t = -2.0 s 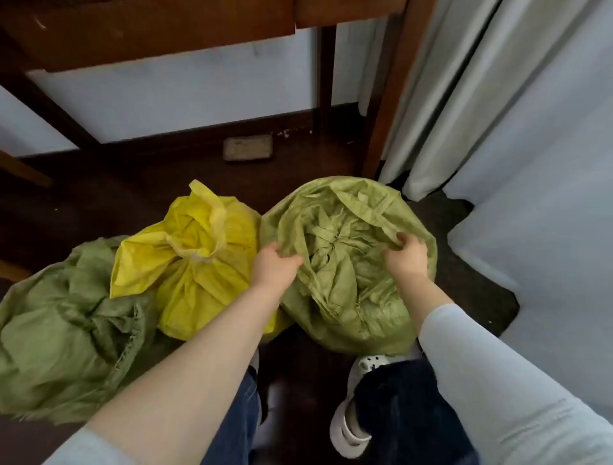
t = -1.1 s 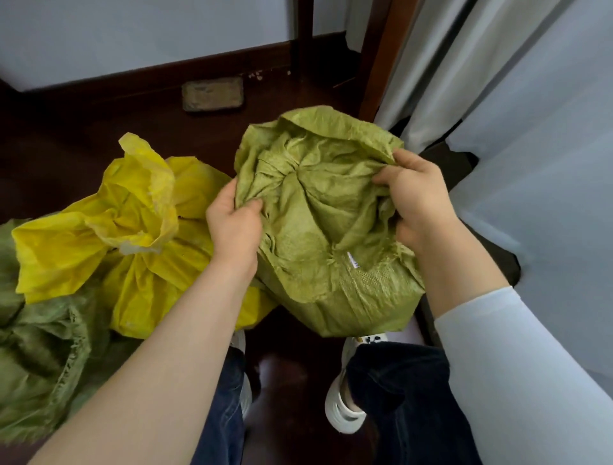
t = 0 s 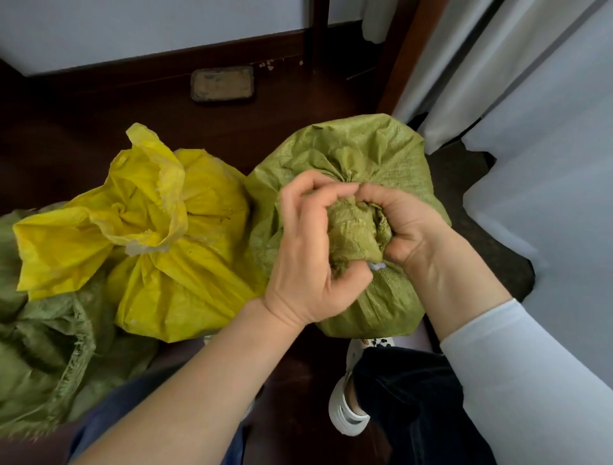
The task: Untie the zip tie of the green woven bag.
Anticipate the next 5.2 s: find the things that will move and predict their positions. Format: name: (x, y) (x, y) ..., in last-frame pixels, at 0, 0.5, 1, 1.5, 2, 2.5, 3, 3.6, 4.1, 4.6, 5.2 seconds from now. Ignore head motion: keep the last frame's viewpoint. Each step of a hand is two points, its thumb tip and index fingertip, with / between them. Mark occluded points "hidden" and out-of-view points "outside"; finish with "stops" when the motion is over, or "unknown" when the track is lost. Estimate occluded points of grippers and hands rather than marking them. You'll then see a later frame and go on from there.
light green woven bag: (350, 216) (353, 225) (354, 225) (352, 230) (348, 228) (341, 218) (338, 218) (339, 226) (343, 229) (340, 226) (333, 229)
white zip tie: hidden (344, 182) (349, 174) (342, 170) (334, 174) (329, 176) (323, 195) (327, 186) (321, 191) (320, 181) (320, 192)
left hand: (367, 244)/(349, 185) (337, 191)/(322, 171) (341, 187)/(333, 161) (326, 173)/(327, 161) (318, 182)/(317, 174) (323, 181)/(321, 175) (315, 192)/(313, 189) (312, 177)/(313, 176) (302, 153)/(308, 195) (306, 176)/(316, 161) (323, 196)/(320, 187)
right hand: (333, 199)/(322, 200) (346, 205)/(346, 167) (355, 196)/(354, 173) (341, 203)/(341, 157) (328, 219)/(331, 170) (337, 199)/(342, 145) (310, 233)/(333, 191) (342, 203)/(333, 173) (315, 202)/(315, 179) (321, 178)/(321, 167) (320, 200)/(324, 177)

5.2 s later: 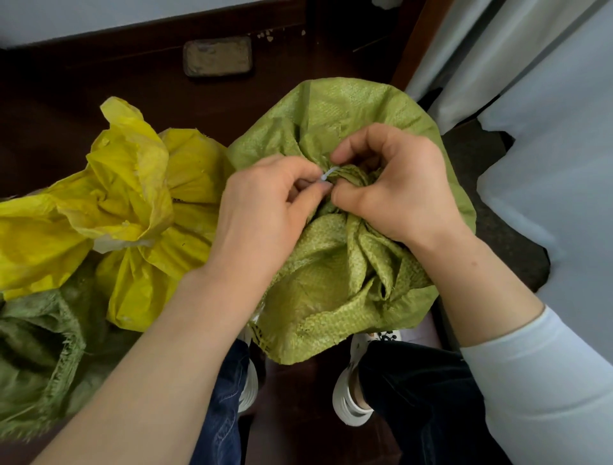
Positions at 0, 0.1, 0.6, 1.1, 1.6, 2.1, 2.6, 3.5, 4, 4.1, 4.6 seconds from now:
white zip tie: (326, 175) (328, 171) (326, 181) (323, 185) (328, 188) (318, 177) (331, 188) (323, 173) (321, 166) (314, 166) (315, 154)
left hand: (329, 180)/(325, 169) (326, 172)/(323, 164) (325, 179)/(317, 175) (329, 177)/(327, 179) (324, 177)/(321, 175) (317, 170)/(313, 171) (328, 184)/(325, 183) (320, 172)/(323, 171) (316, 173)/(320, 167) (316, 172)/(319, 164) (315, 158)/(314, 154)
right hand: (326, 184)/(330, 157) (326, 183)/(325, 159) (324, 183)/(316, 164) (325, 190)/(325, 184) (316, 193)/(325, 187) (339, 171)/(340, 155) (331, 192)/(325, 181) (330, 168)/(328, 163) (328, 162)/(321, 159) (327, 158)/(321, 156) (327, 147)/(319, 141)

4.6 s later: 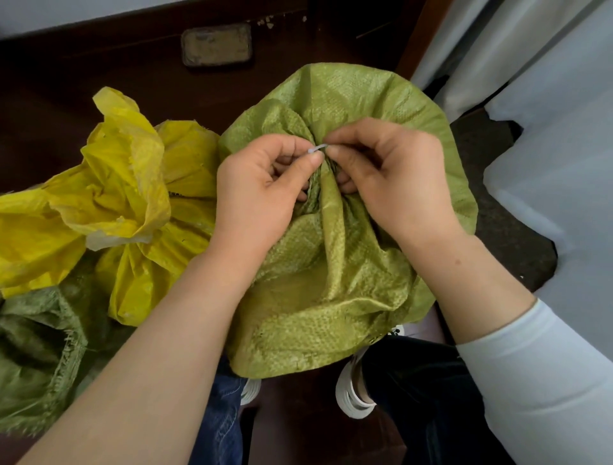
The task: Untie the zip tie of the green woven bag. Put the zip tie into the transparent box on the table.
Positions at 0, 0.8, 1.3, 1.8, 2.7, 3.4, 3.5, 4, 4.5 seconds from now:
light green woven bag: (340, 216) (343, 221) (340, 225) (346, 207) (359, 191) stops
white zip tie: (318, 148) (334, 140) (367, 129) (441, 142) hidden hidden hidden hidden hidden
left hand: (318, 151)/(317, 147) (321, 148)/(320, 147) (378, 193)/(295, 124) (284, 183)/(291, 111) unknown
right hand: (330, 140)/(323, 133) (355, 126)/(350, 132) (379, 104)/(368, 113) (500, 107)/(481, 113) unknown

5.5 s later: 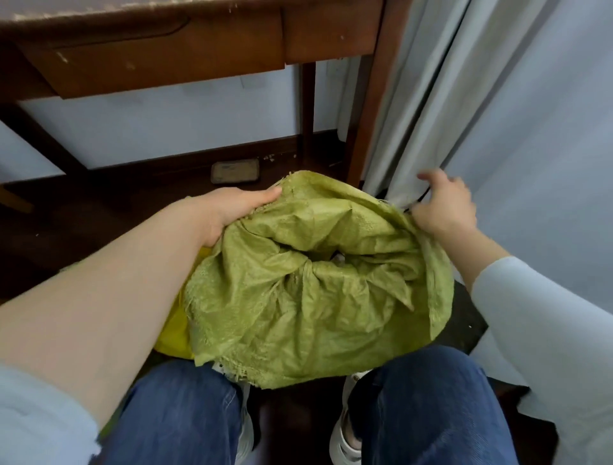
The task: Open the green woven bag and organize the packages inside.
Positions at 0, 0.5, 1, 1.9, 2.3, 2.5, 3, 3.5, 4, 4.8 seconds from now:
light green woven bag: (321, 278) (345, 287) (307, 271) (338, 293) (348, 279) (349, 282) (332, 292) (325, 288) (330, 278) (328, 279)
left hand: (292, 194)/(279, 222) (317, 179)/(311, 153) (297, 221)/(238, 164) (327, 213)/(322, 225) (257, 250)/(269, 247) (324, 235)/(286, 224) (296, 215)/(289, 233) (258, 241)/(272, 252) (332, 209)/(294, 151) (259, 174)/(245, 186)
right hand: (412, 199)/(419, 178) (332, 177)/(326, 182) (338, 186)/(339, 194) (328, 231)/(309, 197) (393, 187)/(379, 191) (376, 180)/(374, 183) (359, 183)/(363, 165) (381, 236)/(402, 234) (330, 183)/(329, 173) (393, 233)/(395, 230)

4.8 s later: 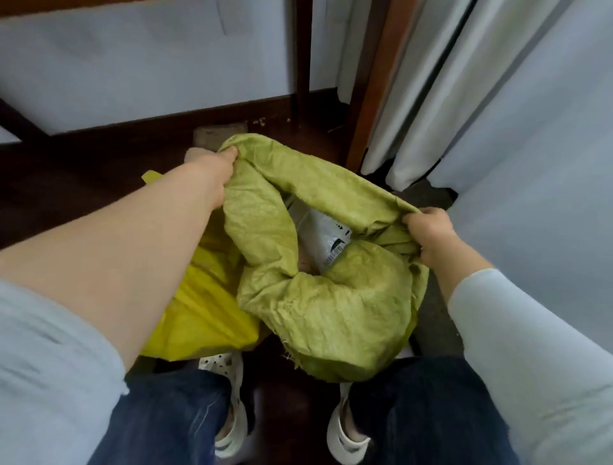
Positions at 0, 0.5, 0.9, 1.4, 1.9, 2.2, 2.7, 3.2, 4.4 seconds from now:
light green woven bag: (326, 264) (326, 251) (342, 254) (356, 251) (366, 252) (361, 249) (345, 239) (359, 269) (347, 275)
left hand: (241, 144)/(225, 159) (367, 335)/(309, 242) (243, 270)/(257, 250) (325, 312)/(317, 283) (304, 289)/(307, 285) (255, 257)/(289, 251) (246, 236)/(278, 245) (256, 262)/(250, 267) (283, 207)/(272, 180)
right hand: (407, 219)/(408, 215) (406, 200)/(382, 202) (472, 190)/(451, 186) (337, 255)/(328, 258) (387, 269)/(347, 257) (418, 258)/(372, 266) (339, 220)/(323, 157) (294, 197)/(297, 204) (317, 156)/(335, 171)

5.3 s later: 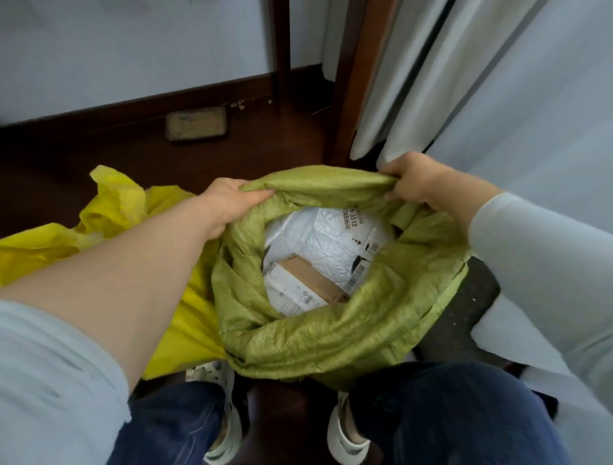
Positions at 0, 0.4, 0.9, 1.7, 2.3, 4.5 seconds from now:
light green woven bag: (340, 278) (338, 286) (330, 268) (327, 276) (321, 278) (342, 282)
left hand: (278, 190)/(273, 188) (278, 176)/(267, 208) (366, 254)/(335, 207) (410, 312)/(386, 261) (355, 301)/(330, 287) (232, 262)/(230, 262)
right hand: (389, 197)/(371, 182) (375, 172)/(398, 181) (373, 230)/(429, 176) (427, 254)/(409, 257) (400, 277)/(403, 271) (460, 264)/(461, 264)

